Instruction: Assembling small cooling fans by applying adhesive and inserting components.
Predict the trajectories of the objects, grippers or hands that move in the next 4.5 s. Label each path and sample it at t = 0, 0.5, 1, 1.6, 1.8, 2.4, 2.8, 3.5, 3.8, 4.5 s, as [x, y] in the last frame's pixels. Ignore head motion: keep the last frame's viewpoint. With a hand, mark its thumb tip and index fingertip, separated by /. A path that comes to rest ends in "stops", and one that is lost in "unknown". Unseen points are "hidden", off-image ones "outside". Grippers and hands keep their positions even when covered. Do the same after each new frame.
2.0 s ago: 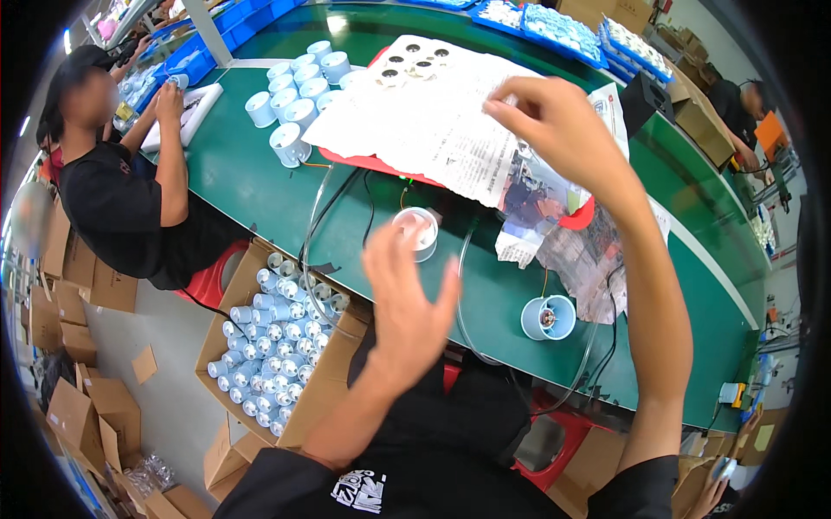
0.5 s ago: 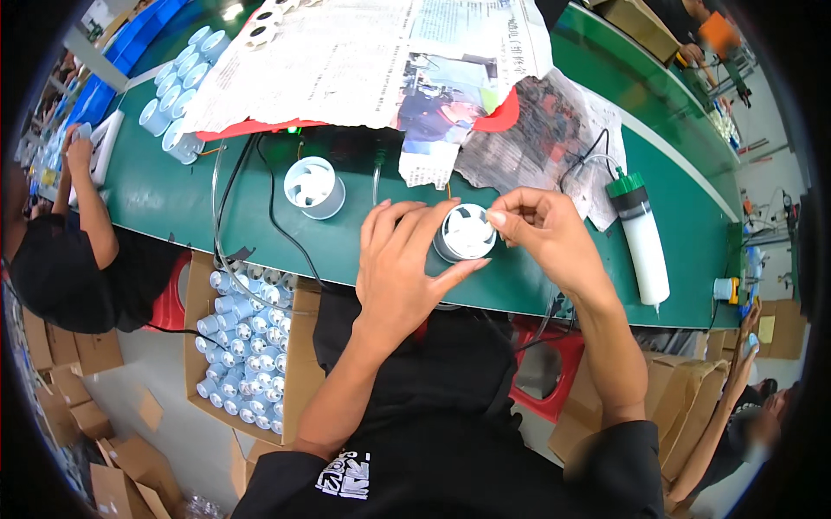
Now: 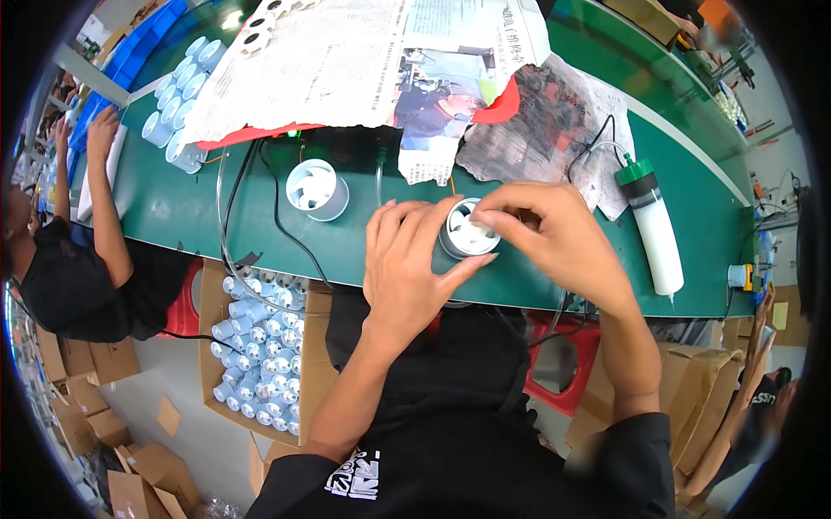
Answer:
light blue fan housing: [469, 228] [468, 229] [469, 229] [467, 230] [472, 229] [466, 271] [241, 211] [266, 229] [161, 237] [150, 146]
light blue fan housing: [317, 189] [317, 189] [317, 189] [317, 189] [317, 189] [317, 189] [317, 189] [303, 228] [170, 211] [165, 125]
white fan impeller: [471, 228] [475, 226] [475, 226] [475, 228] [473, 228] [465, 268] [232, 211] [270, 231] hidden hidden
left hand: [477, 258]/[457, 202] [478, 254]/[450, 202] [479, 257]/[450, 203] [477, 254]/[450, 205] [479, 253]/[450, 203] [470, 290]/[450, 226] [268, 228]/[229, 190] [266, 223]/[245, 231] [157, 221]/[148, 234] [140, 145]/[135, 141]
right hand: [487, 218]/[487, 218] [481, 217]/[478, 206] [476, 223]/[476, 212] [474, 207]/[495, 209] [481, 194]/[507, 207] [570, 138]/[559, 165] [524, 158]/[525, 177] [534, 152]/[535, 173] [528, 155]/[531, 177] [521, 166]/[532, 186]

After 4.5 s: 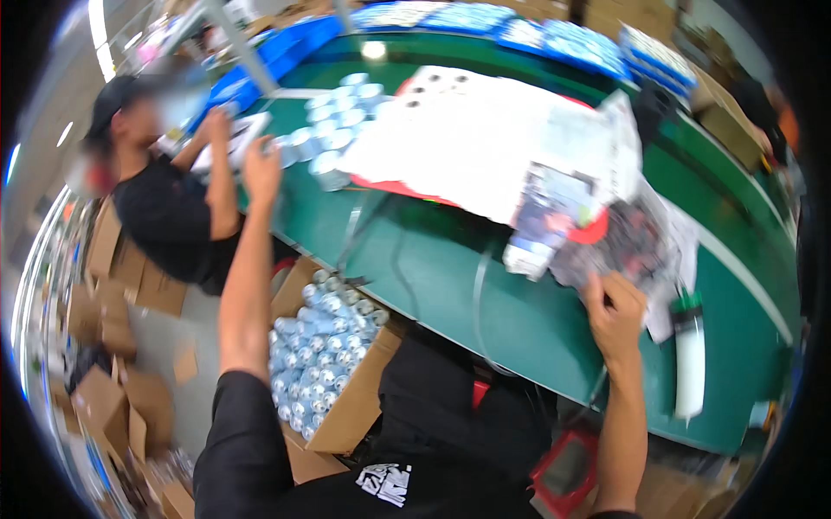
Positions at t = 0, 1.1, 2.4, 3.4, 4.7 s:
light blue fan housing: [282, 151] [303, 151] stops
left hand: [274, 145]/[269, 139] [341, 518]/outside [511, 302]/[539, 323] [521, 316]/[546, 300] [552, 334]/[555, 337]
right hand: [589, 276]/[594, 294] [585, 266]/[591, 284] [592, 281]/[587, 285] [582, 300]/[577, 299] [752, 399]/[756, 400]

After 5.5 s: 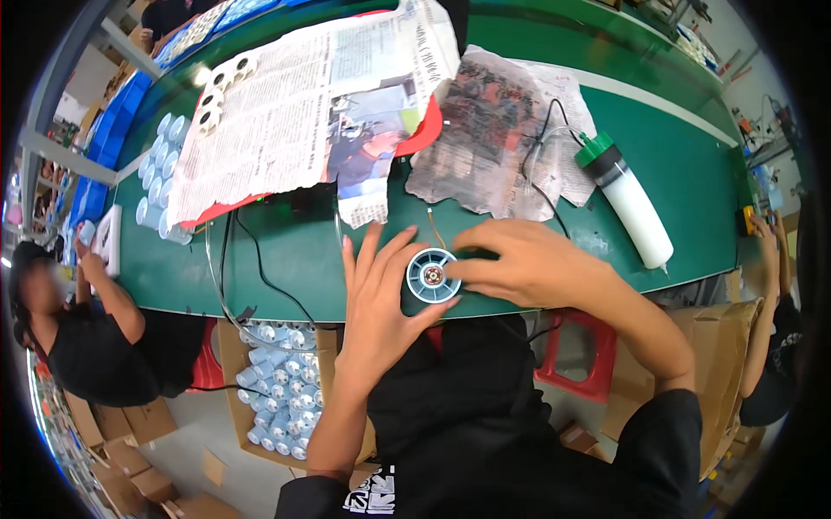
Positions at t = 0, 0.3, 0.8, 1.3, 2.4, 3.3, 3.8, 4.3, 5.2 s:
light blue fan housing: [432, 275] [421, 280] [416, 276] [431, 275] hidden [438, 275] [437, 275] [438, 276] [409, 274]
white glue dispenser with green cap: [628, 202] [617, 192] [649, 112] [502, 169] [535, 168] [539, 170] [539, 181] [529, 185] [633, 176]
right hand: [478, 288]/[461, 269] [573, 181]/[606, 134] [722, 62]/outside [575, 57]/[459, 36] [653, 88]/[528, 24] [686, 110]/[545, 34] [675, 102]/[542, 37] [663, 113]/[533, 51] [598, 133]/[615, 108]

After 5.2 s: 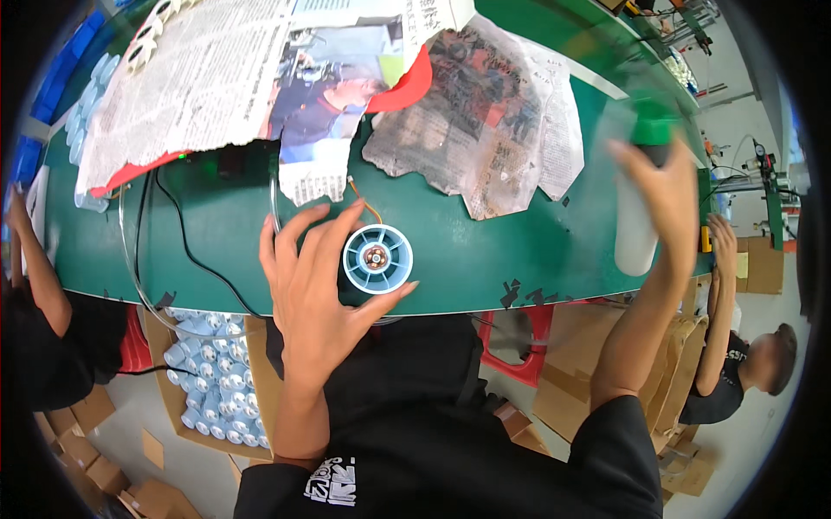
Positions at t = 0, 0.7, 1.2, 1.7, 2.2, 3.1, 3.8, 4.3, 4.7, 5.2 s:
light blue fan housing: [377, 258] [397, 251] [402, 242] [392, 247] [392, 248] [386, 248] [100, 261] [73, 196] stops
white glue dispenser with green cap: [641, 195] hidden hidden [599, 192] stops
white fan impeller: [138, 56] [138, 56] [149, 51] [230, 140] [388, 252] [386, 247] [90, 268] hidden hidden hidden
left hand: [401, 283]/[362, 211] [422, 278]/[385, 215] [426, 265]/[390, 208] [416, 265]/[376, 209] [411, 268]/[377, 213] [411, 266]/[369, 218] [112, 255]/[72, 263] [73, 217]/[50, 239] [172, 262]/[206, 289] [208, 234]/[239, 271]
right hand: [616, 141]/[634, 121] [242, 9]/outside [178, 51]/[171, 52] [316, 160]/[321, 171] [408, 225]/[420, 228] [427, 191]/[462, 208] [444, 166]/[474, 190] [411, 182]/[446, 198] [405, 204]/[447, 217] [697, 222]/[710, 236]

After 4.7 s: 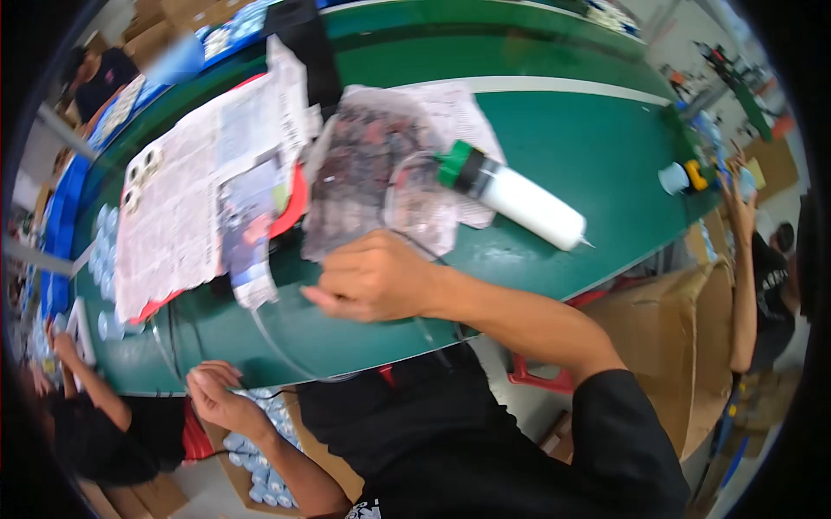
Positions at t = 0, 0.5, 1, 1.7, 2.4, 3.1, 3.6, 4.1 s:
light blue fan housing: [673, 179] [672, 166] [599, 89] [343, 324] stops
white glue dispenser with green cap: [517, 197] [517, 197] [517, 197] [494, 187] [301, 196] [315, 265] [300, 283] [309, 276]
left hand: [192, 371]/[221, 385] [212, 348]/[242, 369] [251, 350]/[259, 363] [353, 350]/[316, 306] stops
right hand: [314, 296]/[349, 293] [664, 156]/[685, 161] [606, 110]/[606, 111] [484, 185]/[502, 134] [463, 13]/[282, 33] [446, 159]/[309, 158] [425, 202]/[283, 166] [466, 167]/[300, 143]

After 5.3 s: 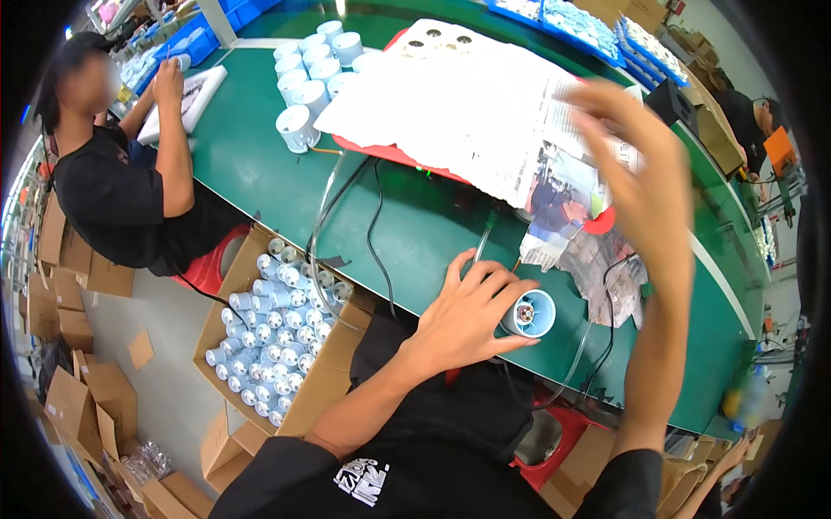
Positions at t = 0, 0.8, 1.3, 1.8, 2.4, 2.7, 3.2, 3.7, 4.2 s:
light blue fan housing: [528, 313] [533, 309] [530, 310] [525, 309] [517, 309] [525, 304] [515, 302] [255, 129] [258, 101]
white fan impeller: [415, 45] [421, 48] [510, 154] [537, 307] [541, 308] [524, 304] [515, 302] [248, 125] hidden
left hand: [529, 339]/[534, 286] [532, 334]/[537, 283] [529, 336]/[532, 284] [526, 333]/[530, 280] [516, 332]/[525, 282] [521, 327]/[525, 276] [514, 331]/[517, 296] [265, 133]/[234, 113] [265, 105]/[245, 84]
right hand: [580, 121]/[577, 100] [442, 64]/[436, 59] [544, 207]/[545, 196] [549, 299]/[551, 301] [544, 303]/[548, 311] [593, 259]/[596, 285] [562, 266]/[568, 260] [563, 262]/[566, 261] [547, 270]/[551, 266]

